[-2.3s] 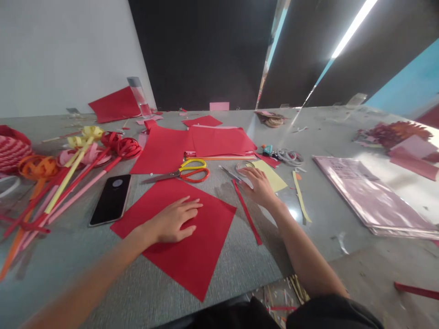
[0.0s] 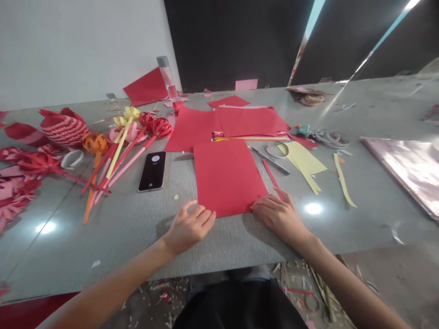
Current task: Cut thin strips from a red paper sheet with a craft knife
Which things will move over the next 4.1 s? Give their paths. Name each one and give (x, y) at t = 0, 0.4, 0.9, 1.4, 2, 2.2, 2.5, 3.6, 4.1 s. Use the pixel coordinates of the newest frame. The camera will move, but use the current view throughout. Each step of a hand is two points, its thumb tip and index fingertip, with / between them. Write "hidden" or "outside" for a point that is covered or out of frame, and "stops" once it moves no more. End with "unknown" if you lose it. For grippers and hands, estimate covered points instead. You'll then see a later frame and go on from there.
red paper sheet: (227, 176) (227, 175) (228, 171) (228, 170) (227, 170) (227, 170) (227, 170) (219, 176) (199, 195)
left hand: (209, 216)/(216, 215) (227, 217)/(222, 214) (230, 207)/(225, 211) (229, 205)/(222, 208) (229, 205)/(221, 208) (229, 205)/(221, 207) (228, 205)/(221, 208) (218, 212)/(210, 216) (237, 228)/(230, 234)
right hand: (257, 208)/(251, 210) (256, 207)/(251, 209) (255, 203)/(256, 205) (254, 202)/(260, 204) (252, 203)/(260, 204) (252, 202)/(260, 204) (252, 202)/(260, 204) (253, 202)/(263, 205) (253, 190)/(257, 188)

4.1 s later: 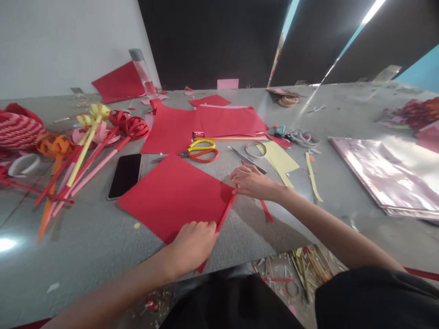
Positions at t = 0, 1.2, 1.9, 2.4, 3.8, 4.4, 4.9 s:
red paper sheet: (177, 201) (166, 216) (165, 214) (167, 216) (180, 223) stops
left hand: (216, 232)/(209, 239) (221, 215)/(226, 198) (222, 216)/(227, 199) (222, 214)/(227, 196) (221, 195)/(225, 187) stops
right hand: (232, 192)/(236, 190) (233, 203)/(223, 194) (232, 204)/(226, 192) (234, 192)/(229, 182) (235, 226)/(230, 210) (245, 255)/(232, 219) (251, 258)/(237, 235)

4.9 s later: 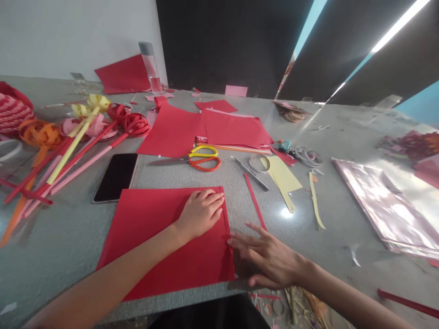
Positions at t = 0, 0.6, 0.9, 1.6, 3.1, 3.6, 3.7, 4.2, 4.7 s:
red paper sheet: (172, 237) (171, 237) (171, 237) (169, 237) (164, 221) stops
silver craft knife: (250, 174) (250, 174) (250, 174) (246, 170) (244, 274) (250, 275) (250, 275) (249, 268) (246, 253)
left hand: (220, 208)/(226, 200) (228, 224)/(227, 199) (231, 236)/(227, 199) (231, 241)/(224, 205) (234, 244)/(226, 204) unknown
right hand: (248, 290)/(234, 258) (260, 309)/(241, 281) outside/(251, 301) (257, 178)/(256, 180) (275, 311)/(253, 282) (281, 318)/(265, 288) (282, 318)/(265, 287) (280, 308)/(258, 275) (272, 284)/(251, 255)

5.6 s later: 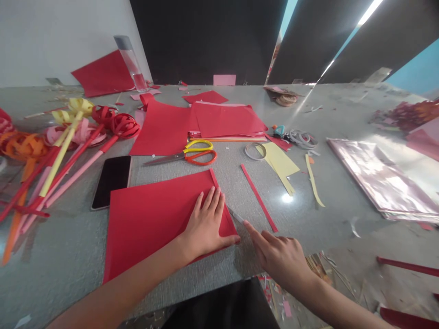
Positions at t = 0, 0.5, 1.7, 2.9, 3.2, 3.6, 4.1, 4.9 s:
red paper sheet: (167, 221) hidden (167, 221) (165, 223) (168, 224) (168, 223) (177, 208) (165, 157)
silver craft knife: (239, 220) (235, 213) (226, 193) (226, 185) (235, 185) (284, 179) (279, 183) (287, 193)
thin red paper strip: hidden hidden hidden (226, 213) (236, 210) (241, 183) stops
right hand: (260, 239)/(246, 223) (252, 229)/(240, 214) (237, 205)/(229, 190) (225, 191)/(227, 181) (234, 194)/(237, 179) (281, 181)/(280, 174) (286, 192)/(285, 191) (233, 253)/(217, 206)

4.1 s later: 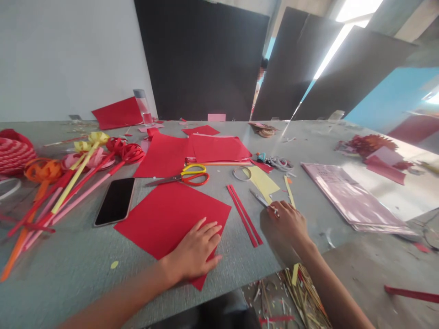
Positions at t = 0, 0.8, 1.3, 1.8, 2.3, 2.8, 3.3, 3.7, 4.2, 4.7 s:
red paper sheet: (175, 224) (172, 177) (168, 122) (198, 182) (198, 195) (200, 192) stops
silver craft knife: (264, 201) (271, 209) stops
right hand: (270, 209)/(270, 208) (219, 248)/(208, 214) (218, 99)/(214, 86) (229, 210)/(224, 215) (218, 226)/(213, 224) (210, 225)/(211, 224) (211, 223)/(213, 225) (212, 220)/(221, 222) stops

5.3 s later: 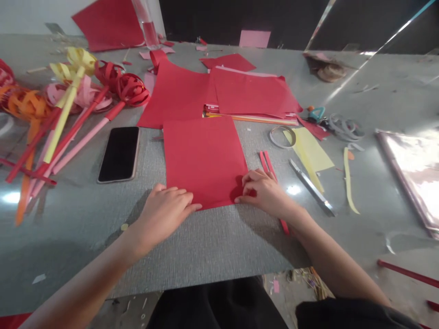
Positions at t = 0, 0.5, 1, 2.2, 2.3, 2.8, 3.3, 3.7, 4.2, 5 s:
red paper sheet: (205, 161) (203, 160) (204, 159) (201, 163) (201, 163) (200, 165) (200, 166) (201, 163) (175, 199) (178, 202)
left hand: (199, 204)/(183, 214) (195, 203)/(189, 207) (191, 212)/(208, 209) (244, 242)/(234, 210) (244, 242)/(234, 209) (245, 244)/(240, 208) (244, 244)/(240, 209) (244, 244)/(240, 208) (264, 258)/(259, 224) (229, 185)/(237, 171)
right hand: (235, 199)/(245, 200) (233, 199)/(245, 196) (233, 199)/(246, 194) (245, 192)/(251, 195) (245, 191)/(251, 194) (242, 191)/(252, 187) (240, 189)/(245, 180) (266, 180)/(260, 176) (253, 204)/(245, 196) (236, 190)/(243, 189)

